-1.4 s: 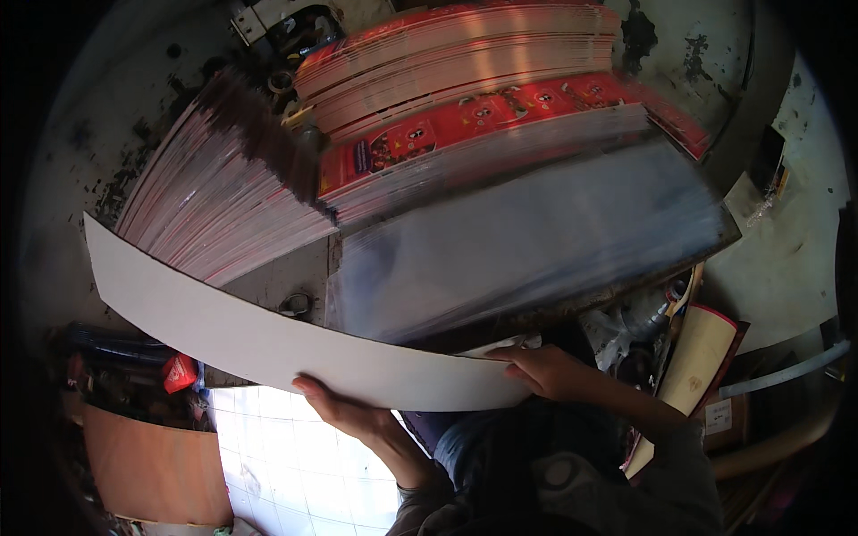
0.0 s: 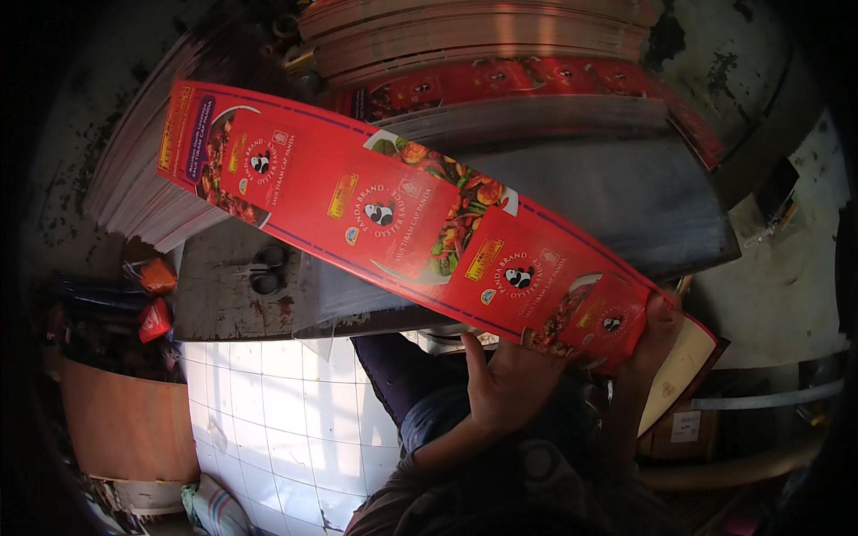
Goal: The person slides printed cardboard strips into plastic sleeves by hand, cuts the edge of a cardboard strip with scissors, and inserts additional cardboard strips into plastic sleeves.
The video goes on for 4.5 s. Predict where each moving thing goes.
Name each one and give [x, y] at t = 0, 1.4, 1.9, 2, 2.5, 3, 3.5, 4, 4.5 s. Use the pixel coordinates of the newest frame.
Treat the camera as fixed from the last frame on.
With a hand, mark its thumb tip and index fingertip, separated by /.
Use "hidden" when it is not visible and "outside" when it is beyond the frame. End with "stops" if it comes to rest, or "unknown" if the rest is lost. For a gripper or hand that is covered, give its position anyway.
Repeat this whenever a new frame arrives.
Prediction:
red printed cardboard strip: [422, 230] [591, 259] [571, 232] [578, 222] [452, 90] [226, 71] [222, 98] [479, 150] [522, 159]
clear plastic sleeve: [576, 208] [576, 208] [576, 208] [576, 208] [546, 274] [537, 277] [537, 285] [513, 293] [520, 298]
left hand: [464, 330]/[537, 288] [284, 271]/[273, 248] [361, 259]/[349, 219] [366, 257]/[349, 214] [372, 242]/[380, 217] [370, 248]/[381, 235] [365, 244]/[369, 229] [269, 212]/[278, 212] [342, 205]/[319, 170]
right hand: [651, 294]/[644, 294] [731, 189]/[732, 186] [641, 243]/[624, 172] [646, 234]/[646, 180] [573, 45]/[592, 44] [243, 30]/[261, 24] [237, 58]/[254, 55] [548, 109]/[557, 111] [587, 133]/[591, 123]

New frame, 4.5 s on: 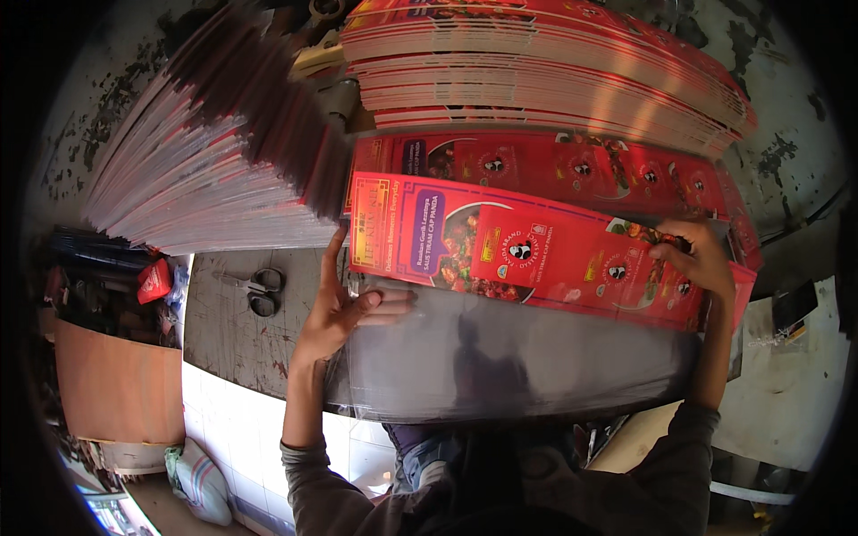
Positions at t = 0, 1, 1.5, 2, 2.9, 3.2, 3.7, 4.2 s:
red printed cardboard strip: [576, 260] [578, 244] [586, 238] [591, 241] [589, 257] [599, 235] [614, 270] [598, 322]
clear plastic sleeve: [530, 351] [533, 344] [531, 334] [532, 334] [538, 340] [543, 332] [550, 355] [562, 395]
left hand: [380, 295]/[352, 233] [365, 275]/[369, 259] [373, 274]/[391, 277] [373, 273]/[389, 265] [334, 253]/[368, 250] [375, 262]/[395, 256] [391, 271]/[415, 280] [375, 262]/[402, 272]
right hand: [650, 256]/[657, 241] [637, 239]/[659, 229] [643, 233]/[665, 224] [653, 237]/[672, 226] [645, 245]/[669, 231] [634, 223]/[656, 214] [506, 238]/[517, 193] [477, 322]/[475, 287]

